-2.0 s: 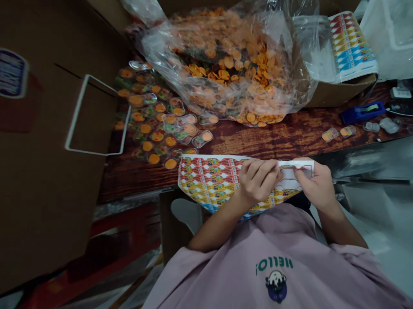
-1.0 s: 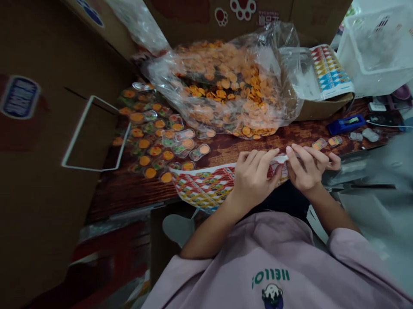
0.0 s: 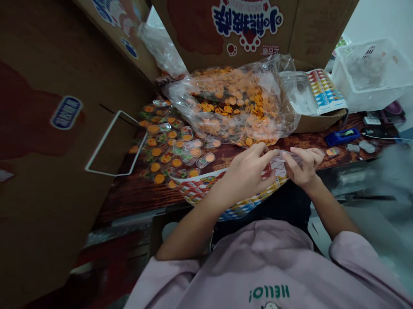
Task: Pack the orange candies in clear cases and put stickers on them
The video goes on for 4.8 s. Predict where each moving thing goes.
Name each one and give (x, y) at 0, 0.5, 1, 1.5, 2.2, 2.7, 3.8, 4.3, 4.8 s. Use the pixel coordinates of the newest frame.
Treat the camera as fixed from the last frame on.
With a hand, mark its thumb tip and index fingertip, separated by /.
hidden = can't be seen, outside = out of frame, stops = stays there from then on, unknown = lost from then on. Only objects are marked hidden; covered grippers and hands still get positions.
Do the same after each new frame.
colorful sticker sheet: (239, 204) (221, 189) (225, 187) (225, 191) (277, 188) (320, 174) (285, 156) (280, 152) (274, 148)
white sticker waste lattice: hidden hidden hidden hidden hidden (345, 128) (294, 165) stops
left hand: (272, 170)/(281, 157) (264, 142)/(274, 143) (262, 130)/(282, 128) (272, 117)/(287, 118) (307, 116)/(338, 83) (299, 169)/(335, 151) (251, 107)/(242, 135) (234, 104)/(230, 131) (229, 107)/(229, 129)
right hand: (283, 163)/(278, 156) (275, 156)/(272, 152) (284, 160)/(284, 157) (303, 160)/(292, 154) (338, 127)/(343, 148) (336, 128)/(326, 149) (317, 169)/(309, 181) (321, 178)/(315, 190) (319, 177)/(314, 188)

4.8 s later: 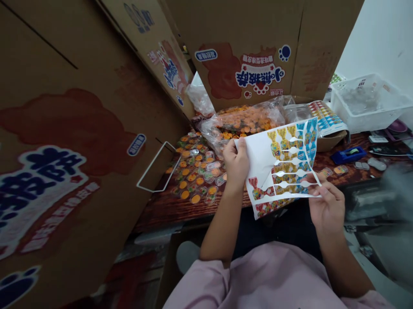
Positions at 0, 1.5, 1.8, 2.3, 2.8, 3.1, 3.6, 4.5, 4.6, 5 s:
colorful sticker sheet: (279, 165) (281, 175) (281, 174) (281, 174) (280, 182) (286, 185) (277, 180) (279, 177) stops
white sticker waste lattice: (294, 179) (270, 172) (276, 179) (276, 182) (287, 189) (294, 196) (294, 196) (277, 183) (278, 185) (283, 189)
left hand: (244, 136)/(243, 151) (280, 187)/(272, 177) (280, 187)/(274, 177) (274, 193)/(273, 185) (271, 162)/(264, 151) (274, 164)/(273, 166) (258, 161)/(257, 168) (293, 196)/(284, 188) (293, 196)/(285, 191) (291, 202)/(290, 198)
right hand: (317, 187)/(314, 197) (276, 169)/(277, 172) (281, 180)/(281, 183) (284, 186)/(283, 189) (296, 194)/(296, 200) (309, 202)/(308, 209) (316, 207)/(314, 212) (282, 180)/(282, 184) (286, 183)/(286, 186) (295, 189)/(294, 194)

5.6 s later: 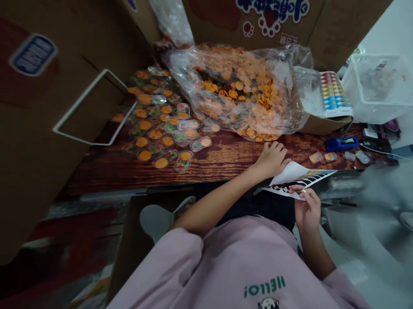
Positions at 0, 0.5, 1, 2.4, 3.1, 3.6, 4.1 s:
colorful sticker sheet: (294, 176) (297, 169) (264, 162) (229, 172) (226, 180) (230, 149) (224, 155)
white sticker waste lattice: (294, 189) (294, 191) (281, 188) (281, 179) (303, 179) (298, 166) (279, 170)
left hand: (290, 158)/(286, 154) (290, 164)/(284, 169) (241, 149)/(232, 156) (178, 160)/(181, 169) (153, 154)/(156, 163) (170, 139)/(166, 142) (224, 184)/(230, 176)
right hand: (302, 193)/(299, 198) (309, 208)/(303, 213) (310, 199)/(305, 205) (314, 184)/(315, 188) (338, 188)/(339, 191) (328, 183)/(326, 188) (309, 181)/(305, 184)

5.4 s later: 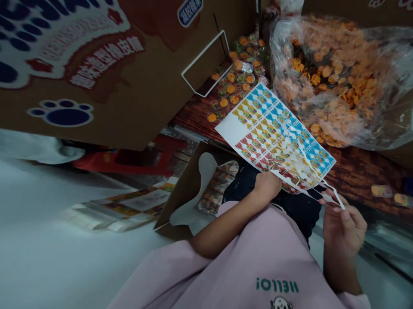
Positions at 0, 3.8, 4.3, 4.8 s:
colorful sticker sheet: (274, 142) (268, 148) (265, 139) (262, 143)
white sticker waste lattice: (307, 176) hidden hidden outside
left hand: (281, 175)/(277, 173) (278, 157)/(282, 138) (284, 151)/(285, 132) (305, 230)/(336, 230)

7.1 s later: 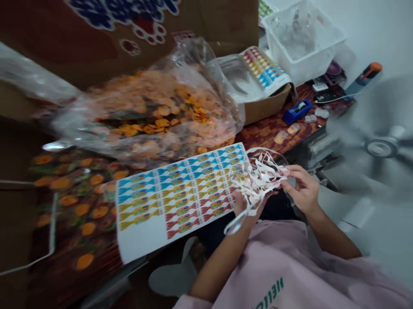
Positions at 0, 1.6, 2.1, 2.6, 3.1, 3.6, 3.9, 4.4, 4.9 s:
white sticker waste lattice: (258, 179) hidden hidden (291, 173) (303, 186) (287, 183) (287, 183) (287, 184) (284, 187)
left hand: (235, 191)/(262, 173) (272, 194)/(277, 195) unknown

